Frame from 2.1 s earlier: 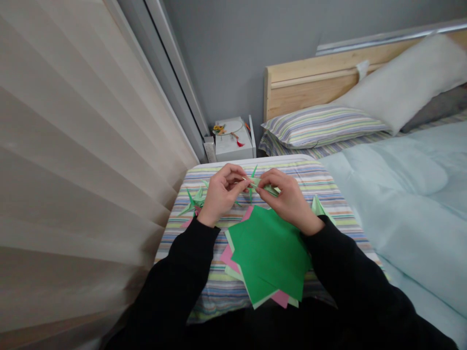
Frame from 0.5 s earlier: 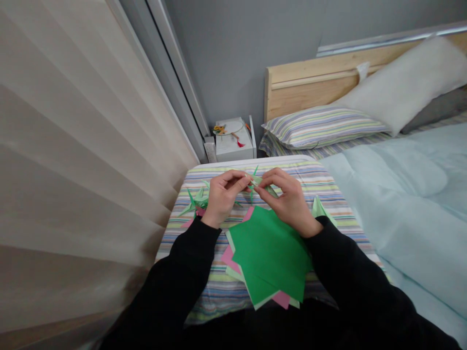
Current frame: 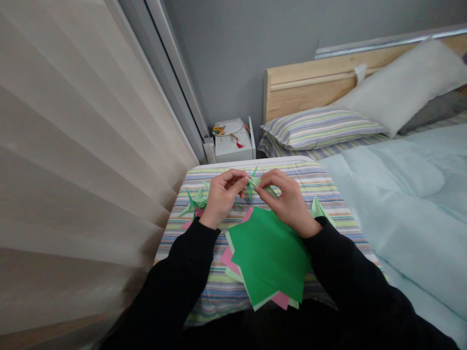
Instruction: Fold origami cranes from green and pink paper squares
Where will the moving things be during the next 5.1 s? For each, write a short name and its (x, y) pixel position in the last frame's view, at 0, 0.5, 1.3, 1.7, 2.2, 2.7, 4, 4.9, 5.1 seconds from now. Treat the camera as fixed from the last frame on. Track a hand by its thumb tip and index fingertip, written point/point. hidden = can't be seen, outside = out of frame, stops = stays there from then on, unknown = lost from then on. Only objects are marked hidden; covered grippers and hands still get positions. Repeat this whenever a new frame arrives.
light green origami paper: (252, 183) (253, 183) (255, 182) (251, 184) (255, 183) (257, 183) (257, 192) (256, 192) (256, 198)
left hand: (251, 179)/(248, 180) (258, 181)/(253, 185) (258, 183)/(254, 187) (250, 178)/(244, 182) (247, 173)/(241, 176) (263, 186)/(256, 189) stops
right hand: (257, 188)/(261, 194) (256, 188)/(256, 191) (257, 186)/(258, 191) (252, 193)/(254, 197) (252, 192)/(255, 192) (257, 186)/(255, 187) (262, 181)/(265, 188) (263, 179)/(263, 182) (261, 181)/(262, 184)

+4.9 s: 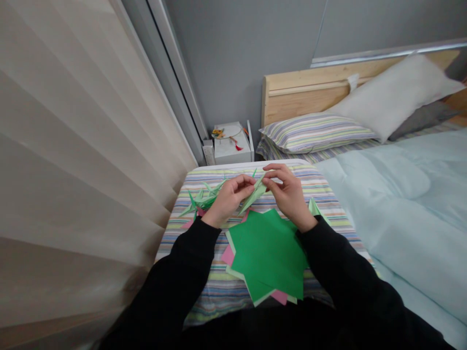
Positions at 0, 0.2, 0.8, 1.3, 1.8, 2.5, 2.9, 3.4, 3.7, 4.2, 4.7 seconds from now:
light green origami paper: (256, 193) (256, 197) (254, 199) (253, 188) (253, 192) (251, 190) (252, 192) (259, 178) (257, 184) (257, 177) (249, 178)
left hand: (260, 187)/(256, 187) (262, 188)/(258, 188) (260, 191)/(259, 195) (255, 181)/(250, 183) (254, 178)/(253, 185) (257, 187)/(251, 193) (259, 188)/(253, 195) (256, 185)/(248, 166) (256, 186)/(256, 182) (257, 187)/(257, 180) (253, 182)/(252, 184)
right hand: (263, 180)/(263, 182) (260, 181)/(262, 184) (258, 186)/(263, 191) (257, 183)/(262, 177) (255, 193)/(260, 184) (255, 187)/(258, 190) (256, 189)/(259, 194) (262, 177)/(268, 180) (261, 178)/(264, 180) (261, 182)/(266, 180) (253, 192)/(260, 187)

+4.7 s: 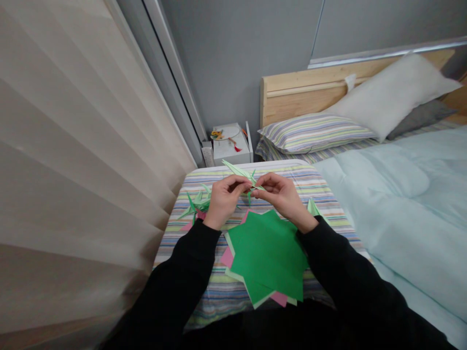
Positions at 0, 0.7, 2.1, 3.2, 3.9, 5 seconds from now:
light green origami paper: (247, 179) (252, 180) (259, 182) (254, 190) (255, 189) (255, 204)
left hand: (252, 183)/(251, 186) (252, 184)/(250, 187) (255, 187)/(259, 183) (258, 196)/(252, 193) (260, 195)/(252, 194) (261, 189)/(252, 188)
right hand: (252, 193)/(259, 188) (255, 189)/(261, 192) (258, 186)/(274, 173) (259, 187)/(270, 181) (257, 186)/(265, 183) (254, 193)/(256, 197)

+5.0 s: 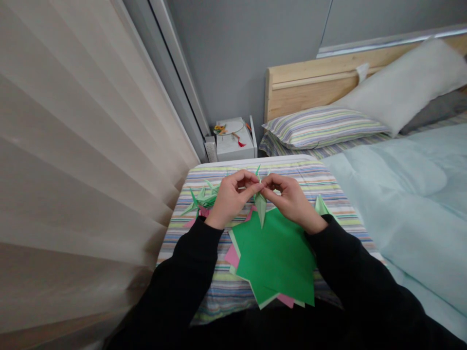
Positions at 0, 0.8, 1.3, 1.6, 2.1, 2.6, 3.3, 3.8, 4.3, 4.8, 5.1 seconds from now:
left hand: (267, 186)/(258, 185) (266, 184)/(258, 187) (260, 179)/(255, 184) (249, 171)/(246, 176) (265, 184)/(258, 186) stops

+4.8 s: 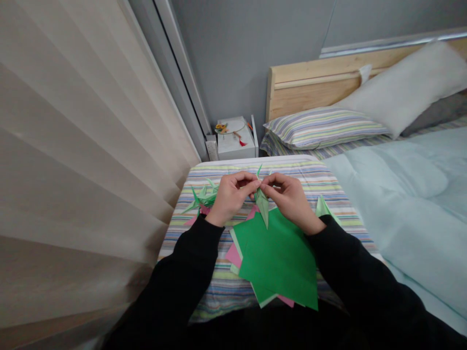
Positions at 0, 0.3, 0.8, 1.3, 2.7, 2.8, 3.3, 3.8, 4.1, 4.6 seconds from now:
light green origami paper: (261, 201) (261, 201) (262, 203) (256, 196) (256, 193) (257, 193) (255, 185) (256, 188) (256, 188) (256, 183)
left hand: (264, 183)/(260, 186) (264, 181)/(259, 183) (264, 179)/(259, 184) (247, 169)/(243, 172) (255, 174)/(245, 184) (255, 174)/(245, 184) (258, 175)/(249, 181) (260, 182)/(253, 190) (258, 181)/(251, 187) (259, 176)/(252, 185)

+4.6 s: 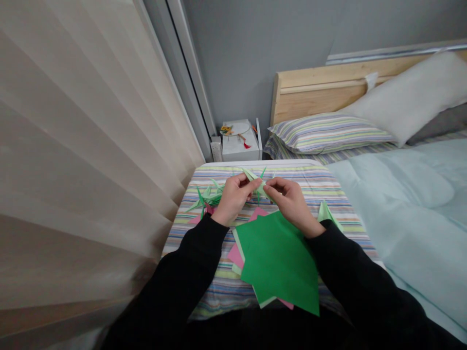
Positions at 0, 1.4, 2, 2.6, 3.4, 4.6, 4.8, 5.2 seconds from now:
left hand: (264, 179)/(256, 187) (263, 186)/(259, 188) (263, 187)/(260, 187) (263, 185)/(264, 192) (263, 181)/(262, 190) (261, 175)/(257, 182) (263, 177)/(256, 181) (265, 182)/(257, 178)
right hand: (264, 186)/(265, 192) (263, 185)/(269, 189) (267, 183)/(269, 184) (265, 187)/(266, 189) (266, 189)/(257, 187) (263, 184)/(273, 181) (259, 190)/(270, 184) (262, 187)/(270, 183)

